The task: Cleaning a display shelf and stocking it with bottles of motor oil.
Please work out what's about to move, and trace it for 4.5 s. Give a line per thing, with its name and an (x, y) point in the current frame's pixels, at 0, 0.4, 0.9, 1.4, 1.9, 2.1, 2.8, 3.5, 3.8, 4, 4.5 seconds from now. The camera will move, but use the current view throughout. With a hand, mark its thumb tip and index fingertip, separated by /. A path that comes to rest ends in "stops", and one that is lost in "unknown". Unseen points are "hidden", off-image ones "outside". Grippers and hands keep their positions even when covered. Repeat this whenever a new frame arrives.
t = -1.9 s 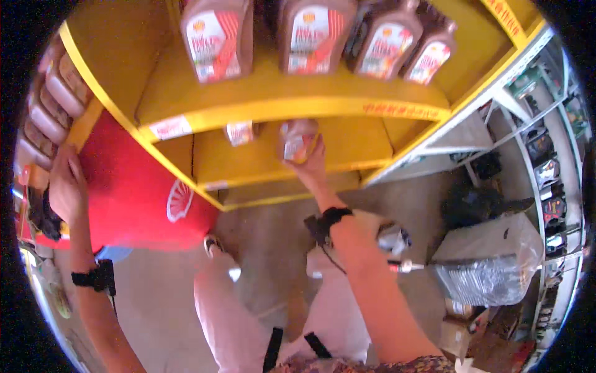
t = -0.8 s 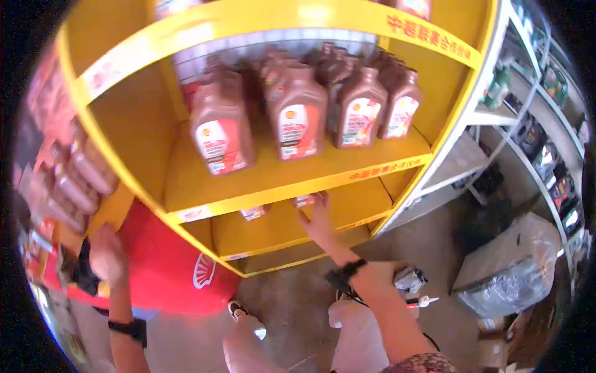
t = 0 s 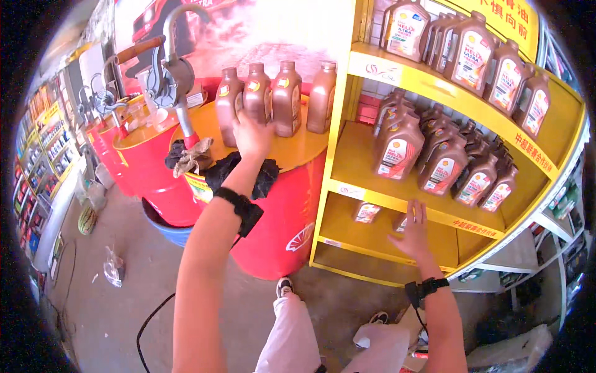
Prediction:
brown motor oil bottle: (229, 104) (229, 104) (229, 104) (219, 100) (231, 101) (222, 101) (213, 99) (364, 260) (408, 237) (416, 224) (394, 213)
brown motor oil bottle: (258, 93) (258, 90) (255, 112) (253, 116) (253, 116) (251, 109) (297, 117) (399, 287) (423, 265) (420, 246) (402, 229)
left hand: (273, 126)/(252, 115) (265, 108)/(240, 111) (244, 126)/(226, 119) (218, 97)/(216, 108) (235, 136)/(219, 126) (239, 135)/(219, 125) (232, 137)/(226, 125) (346, 283)/(345, 253) (387, 257)/(388, 238) (394, 241)/(394, 223) (379, 230)/(379, 215)
right hand: (389, 237)/(413, 202) (390, 237)/(413, 202) (387, 236)/(411, 200) (390, 235)/(411, 200) (258, 161)/(295, 116) (242, 145)/(286, 110) (265, 144)/(312, 119) (365, 296)/(402, 286) (396, 267)/(425, 271) (398, 253)/(424, 256) (384, 241)/(412, 242)

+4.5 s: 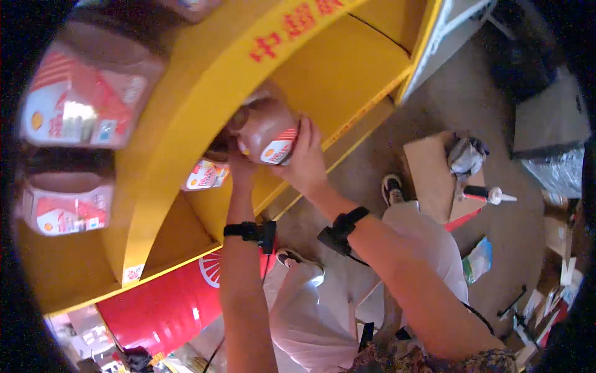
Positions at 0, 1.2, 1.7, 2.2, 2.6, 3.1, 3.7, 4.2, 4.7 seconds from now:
brown motor oil bottle: (233, 131) hidden hidden hidden hidden hidden hidden hidden (242, 72)
brown motor oil bottle: hidden (66, 279) (87, 335) (84, 323) (84, 325) outside (243, 287) (276, 133) (242, 120)
brown motor oil bottle: (54, 303) (54, 303) (54, 303) (43, 245) (69, 329) outside (365, 288) (357, 162) (288, 155)
left hand: (262, 146)/(242, 131) (63, 274)/(67, 280) (99, 336)/(94, 338) (108, 329)/(106, 336) (104, 331)/(104, 334) outside (258, 311)/(245, 284) (285, 163)/(264, 143) (260, 165)/(250, 151)
right hand: (275, 165)/(308, 118) (280, 283)/(259, 275) (103, 319)/(75, 294) (65, 251)/(59, 225) (87, 320)/(71, 302) outside (359, 278)/(378, 249) (334, 196)/(361, 175) (285, 190)/(316, 158)

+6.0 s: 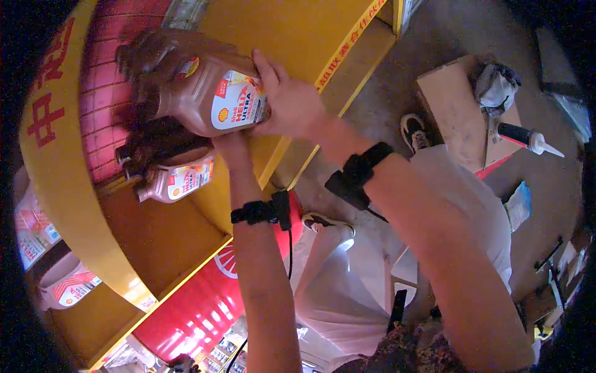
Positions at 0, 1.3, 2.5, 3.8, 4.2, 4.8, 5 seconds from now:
brown motor oil bottle: (182, 70) (208, 79) (191, 85) (197, 125) stops
brown motor oil bottle: (214, 96) (198, 196) (192, 190) (206, 196) (195, 236) stops
left hand: (237, 115)/(224, 108) (231, 195)/(208, 189) (232, 192)/(216, 184) (246, 169)/(231, 162) (284, 210)/(277, 198) (290, 330)/(290, 322) (298, 328)/(297, 323)
right hand: (259, 129)/(263, 54) (261, 114)/(285, 103) (235, 108)/(242, 49) (297, 113)/(295, 67) (417, 114)/(411, 87) (498, 256)/(498, 251) (486, 262)/(488, 257)

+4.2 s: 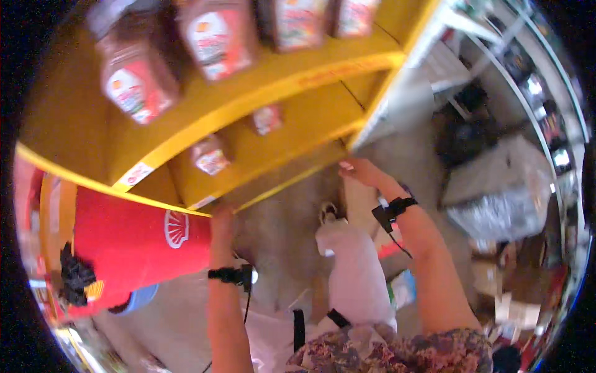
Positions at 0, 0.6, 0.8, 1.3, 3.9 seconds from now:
left hand: (224, 214)/(219, 207) (194, 316)/(194, 310) (191, 333)/(190, 329) (243, 340)/(243, 340) (217, 254)/(209, 242)
right hand: (332, 175)/(333, 166) (379, 307)/(379, 305) (368, 315)/(369, 314) (373, 309)/(374, 303) (366, 290)/(366, 289)

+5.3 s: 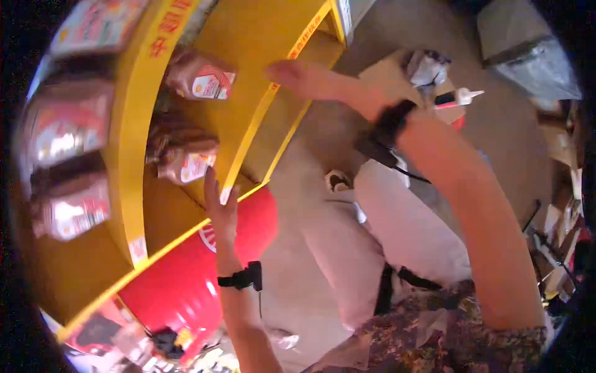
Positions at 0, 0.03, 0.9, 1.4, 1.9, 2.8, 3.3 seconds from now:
brown motor oil bottle: hidden hidden (168, 76) (198, 76) (192, 76) (181, 82) hidden
brown motor oil bottle: (202, 78) (202, 78) (199, 95) (222, 99) (217, 105) (203, 113) (208, 111)
brown motor oil bottle: hidden hidden (162, 49) (187, 37) (174, 69) hidden hidden
left hand: (238, 188)/(213, 171) (230, 180)/(209, 162) (170, 122)/(182, 105) (208, 98)/(222, 83) (191, 127)/(207, 111) (177, 135)/(196, 111) (187, 129)/(192, 115)
right hand: (292, 87)/(282, 82) (265, 71)/(258, 72) (195, 39)/(177, 48) (211, 10)/(202, 21) (184, 55)/(176, 67) (198, 65)/(188, 73) (206, 70)/(201, 72)

